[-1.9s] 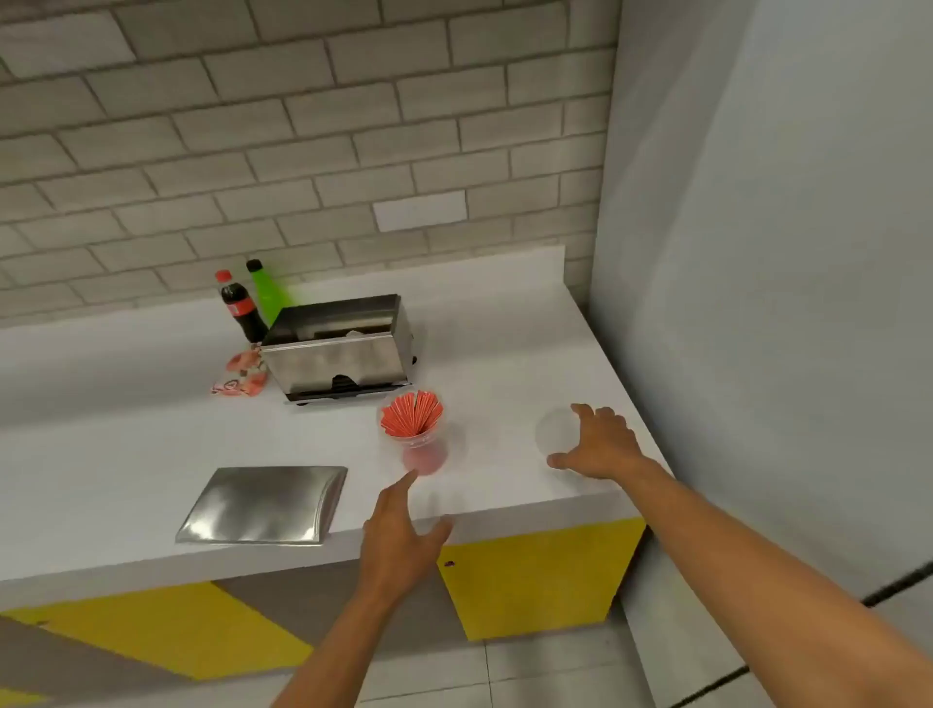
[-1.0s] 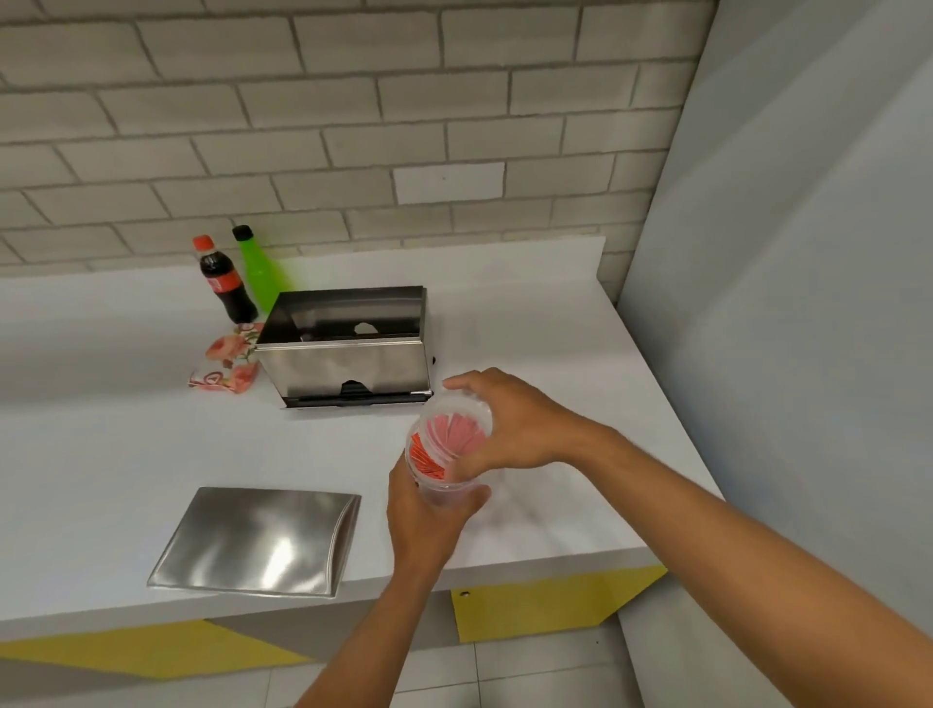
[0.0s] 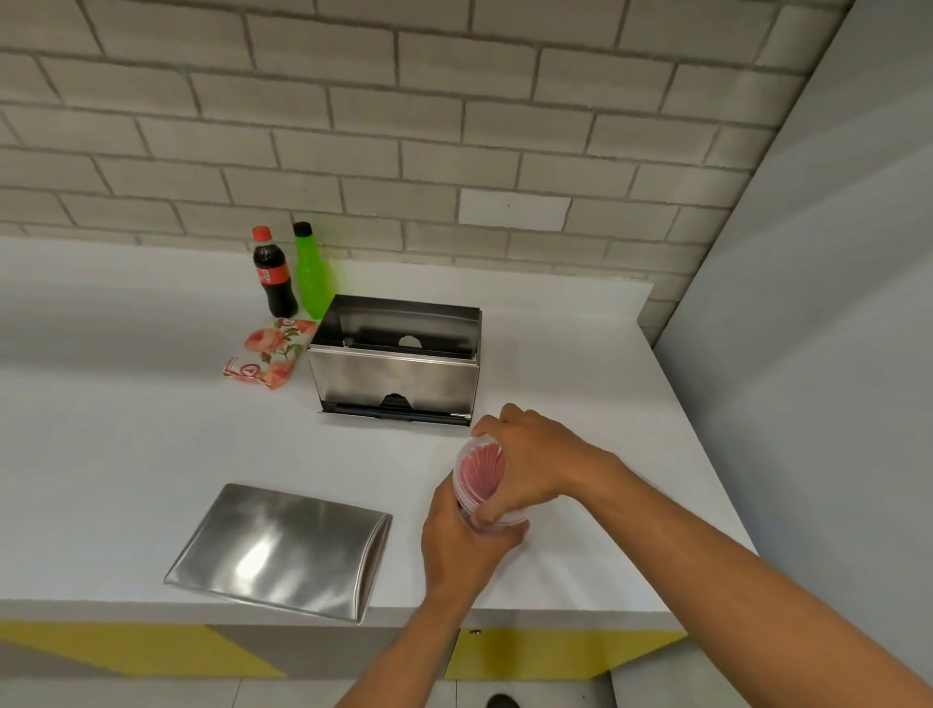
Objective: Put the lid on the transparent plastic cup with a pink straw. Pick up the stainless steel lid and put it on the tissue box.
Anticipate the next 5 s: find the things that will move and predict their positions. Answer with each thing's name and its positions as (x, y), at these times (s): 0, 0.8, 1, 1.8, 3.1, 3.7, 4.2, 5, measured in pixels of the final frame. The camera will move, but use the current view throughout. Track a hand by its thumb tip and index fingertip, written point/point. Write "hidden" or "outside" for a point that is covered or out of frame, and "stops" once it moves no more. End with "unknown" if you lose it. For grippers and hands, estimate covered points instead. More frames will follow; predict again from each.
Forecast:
stainless steel lid: (283, 550) (283, 550) (283, 550) (283, 550) (283, 550) (283, 550) (299, 549) (298, 572)
left hand: (531, 527)/(474, 474) (530, 524)/(471, 471) (531, 524)/(471, 472) (533, 526)/(465, 468) (533, 525)/(468, 470) (532, 534)/(467, 468) (257, 528)/(236, 506) (211, 572)/(177, 584)
right hand: (476, 522)/(473, 433) (501, 526)/(465, 436) (499, 528)/(473, 428) (529, 537)/(454, 441) (531, 529)/(455, 452) (528, 534)/(445, 443) (343, 574)/(325, 483) (370, 633)/(314, 519)

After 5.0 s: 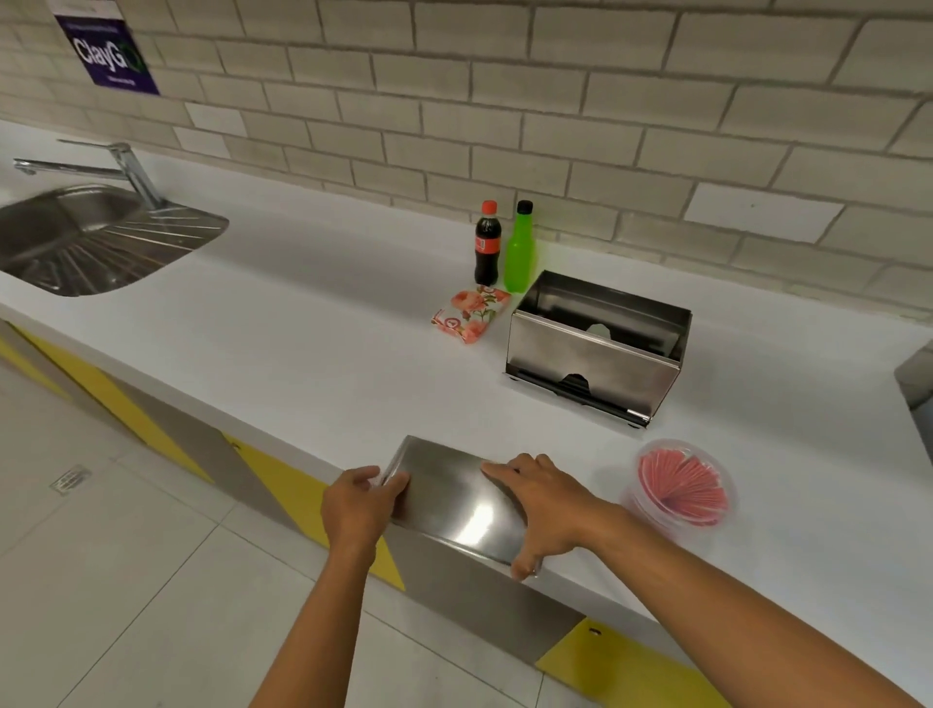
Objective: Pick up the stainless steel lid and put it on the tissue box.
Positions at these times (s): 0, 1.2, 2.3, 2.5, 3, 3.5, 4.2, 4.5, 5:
stainless steel lid: (459, 502) (531, 358) (624, 294) (623, 297) (611, 302) (604, 309) stops
left hand: (404, 472)/(378, 472) (459, 335)/(459, 326) (578, 260)/(572, 251) (576, 265)/(567, 256) (559, 275)/(543, 281) (554, 284)/(521, 304) (563, 286)/(535, 302) (575, 343)/(550, 264) (595, 439)/(596, 370)
right hand: (516, 578)/(487, 462) (624, 399)/(631, 375) (673, 376)/(684, 339) (674, 375)/(684, 340) (663, 375)/(693, 354) (659, 376)/(686, 350) (656, 374)/(680, 346) (642, 371)/(692, 317) (660, 474)/(691, 406)

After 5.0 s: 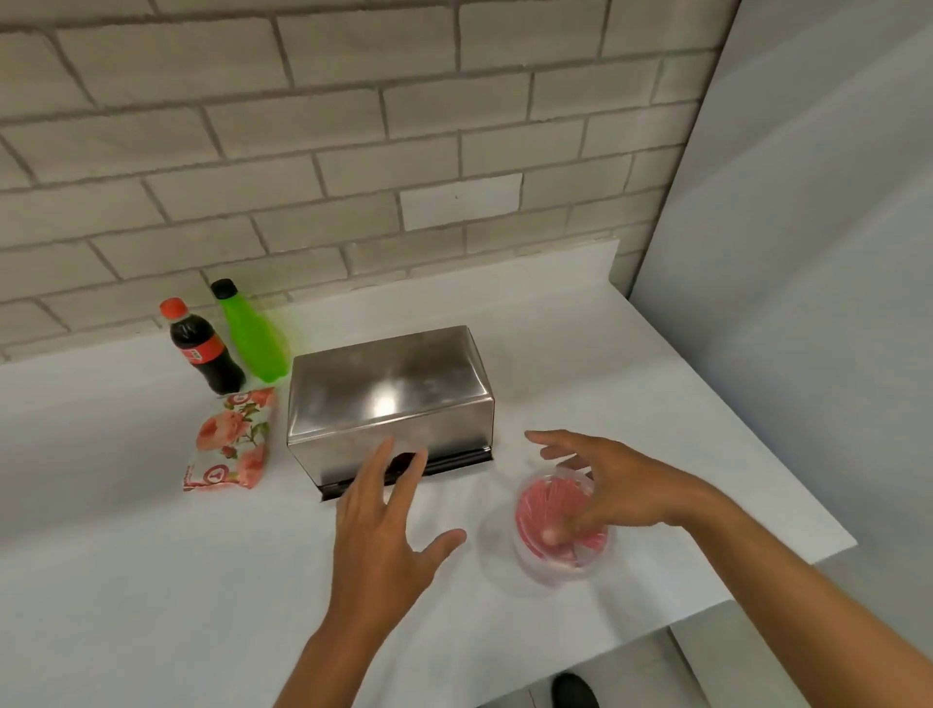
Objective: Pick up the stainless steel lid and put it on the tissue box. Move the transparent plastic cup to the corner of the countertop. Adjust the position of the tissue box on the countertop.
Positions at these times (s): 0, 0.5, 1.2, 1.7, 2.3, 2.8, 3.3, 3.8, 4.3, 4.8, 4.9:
clear plastic cup of pink straws: (558, 527) (557, 536) (588, 438) (592, 350) (569, 297) stops
round clear plastic lid: (561, 515) (562, 523) (592, 425) (595, 338) (571, 285) (567, 280) stops
stainless steel lid: (388, 382) (388, 382) (388, 382) (388, 382) (388, 382) (388, 382) (388, 382) (388, 382) (394, 381) (405, 358) (410, 350)
stainless steel tissue box: (394, 426) (394, 426) (394, 426) (394, 426) (394, 426) (394, 426) (394, 426) (394, 426) (400, 427) (412, 400) (416, 392)
left hand: (467, 535)/(422, 454) (587, 594)/(538, 510) (617, 469)/(569, 420) (617, 379)/(581, 342) (594, 321)/(568, 289) (587, 314)/(558, 291) (588, 325)/(534, 297) (453, 366)/(393, 318) (390, 441)/(332, 363) (403, 414)/(349, 339) (407, 404)/(355, 329)
right hand: (548, 542)/(525, 434) (589, 582)/(580, 480) (618, 455)/(606, 392) (621, 356)/(603, 317) (592, 298)/(578, 287) (585, 293)/(574, 282) (598, 260)/(600, 224) (502, 363)/(492, 308) (443, 429)/(462, 341) (461, 400)/(468, 319) (467, 394)/(472, 314)

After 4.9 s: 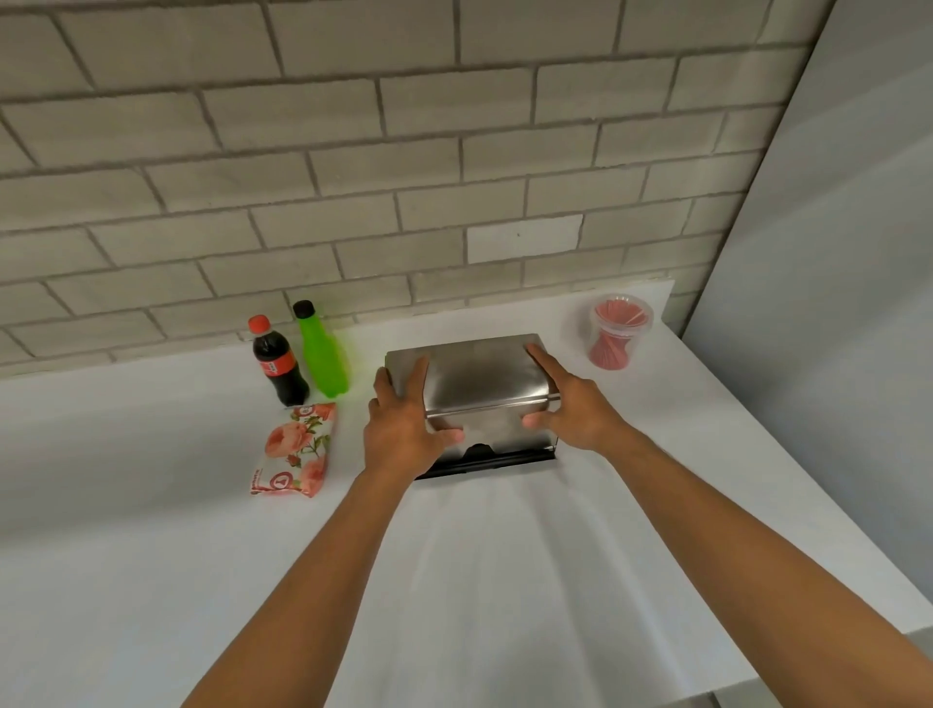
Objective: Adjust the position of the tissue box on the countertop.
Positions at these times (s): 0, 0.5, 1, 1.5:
stainless steel lid: (469, 375) (493, 334) (497, 315) (498, 313)
stainless steel tissue box: (472, 416) (494, 374) (496, 356) (495, 353)
left hand: (465, 427)/(420, 352) (487, 388)/(449, 316) (493, 373)/(456, 305) (493, 370)/(457, 300)
right hand: (522, 421)/(530, 344) (540, 376)/(541, 308) (545, 357)/(542, 291) (548, 355)/(543, 290)

